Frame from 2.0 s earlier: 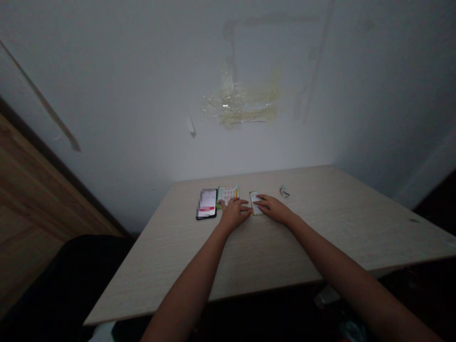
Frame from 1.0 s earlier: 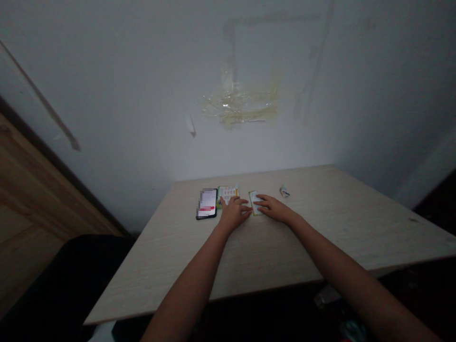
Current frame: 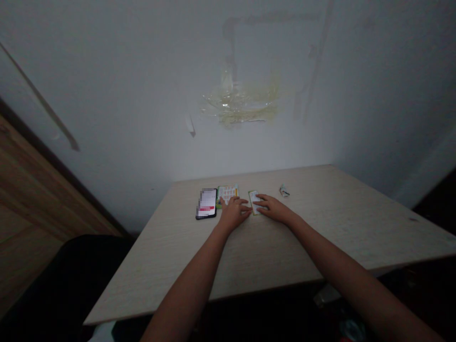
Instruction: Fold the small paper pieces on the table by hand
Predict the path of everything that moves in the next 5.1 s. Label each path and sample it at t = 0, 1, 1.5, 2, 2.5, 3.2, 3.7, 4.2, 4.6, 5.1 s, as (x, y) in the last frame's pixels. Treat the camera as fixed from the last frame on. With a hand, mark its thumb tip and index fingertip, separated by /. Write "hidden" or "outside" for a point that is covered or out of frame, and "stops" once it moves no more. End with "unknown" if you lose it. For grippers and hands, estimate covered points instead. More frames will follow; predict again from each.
right hand: (258, 209)/(253, 204) (260, 205)/(259, 205) (263, 210)/(262, 209) stops

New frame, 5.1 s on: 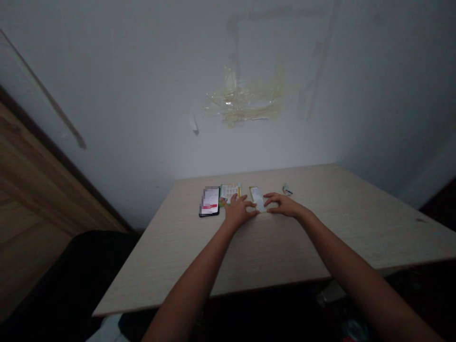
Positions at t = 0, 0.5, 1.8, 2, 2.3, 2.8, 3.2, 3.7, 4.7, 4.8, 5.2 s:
right hand: (267, 211)/(264, 207) (265, 203)/(263, 203) (264, 203)/(259, 197) (264, 203)/(259, 198) (264, 203)/(259, 197) (266, 203)/(263, 202) (266, 200)/(264, 200) (265, 196)/(262, 194) (266, 198)/(263, 197) (265, 201)/(263, 201) (266, 206)/(265, 205)

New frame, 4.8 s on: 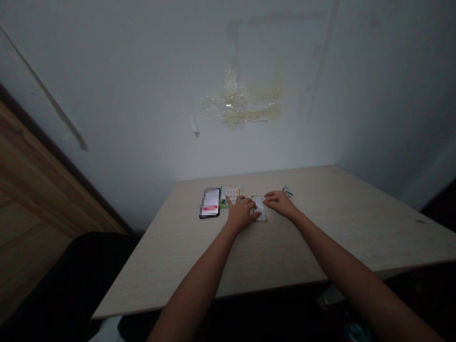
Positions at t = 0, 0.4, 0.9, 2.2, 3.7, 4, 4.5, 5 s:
right hand: (265, 202)/(264, 203) (266, 207)/(265, 207) (265, 203)/(265, 202) (263, 199)/(262, 198) (265, 211)/(262, 202) (263, 208)/(262, 202) (266, 215)/(261, 202) (265, 213)/(262, 202)

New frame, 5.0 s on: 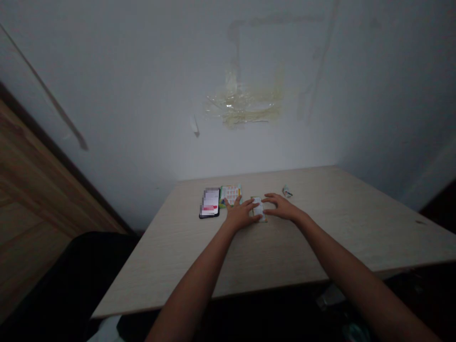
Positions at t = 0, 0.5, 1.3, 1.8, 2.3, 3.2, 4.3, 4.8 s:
right hand: (264, 213)/(262, 202) (266, 219)/(261, 202) (267, 223)/(261, 202) (265, 213)/(262, 205) (264, 210)/(262, 204) (265, 219)/(261, 204) (263, 204)/(263, 203) (264, 203)/(263, 203)

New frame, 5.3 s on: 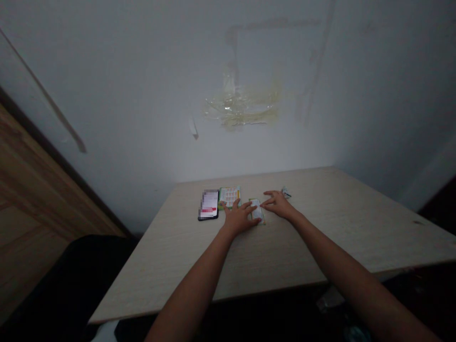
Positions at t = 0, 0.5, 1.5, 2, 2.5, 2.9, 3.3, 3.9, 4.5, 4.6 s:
right hand: (263, 206)/(263, 204) (262, 200)/(262, 200) (263, 203)/(261, 202) (263, 207)/(261, 202) (264, 215)/(261, 203) (265, 220)/(261, 204) (266, 224)/(261, 203) (265, 216)/(262, 207) (265, 208)/(263, 207) (264, 206)/(263, 206)

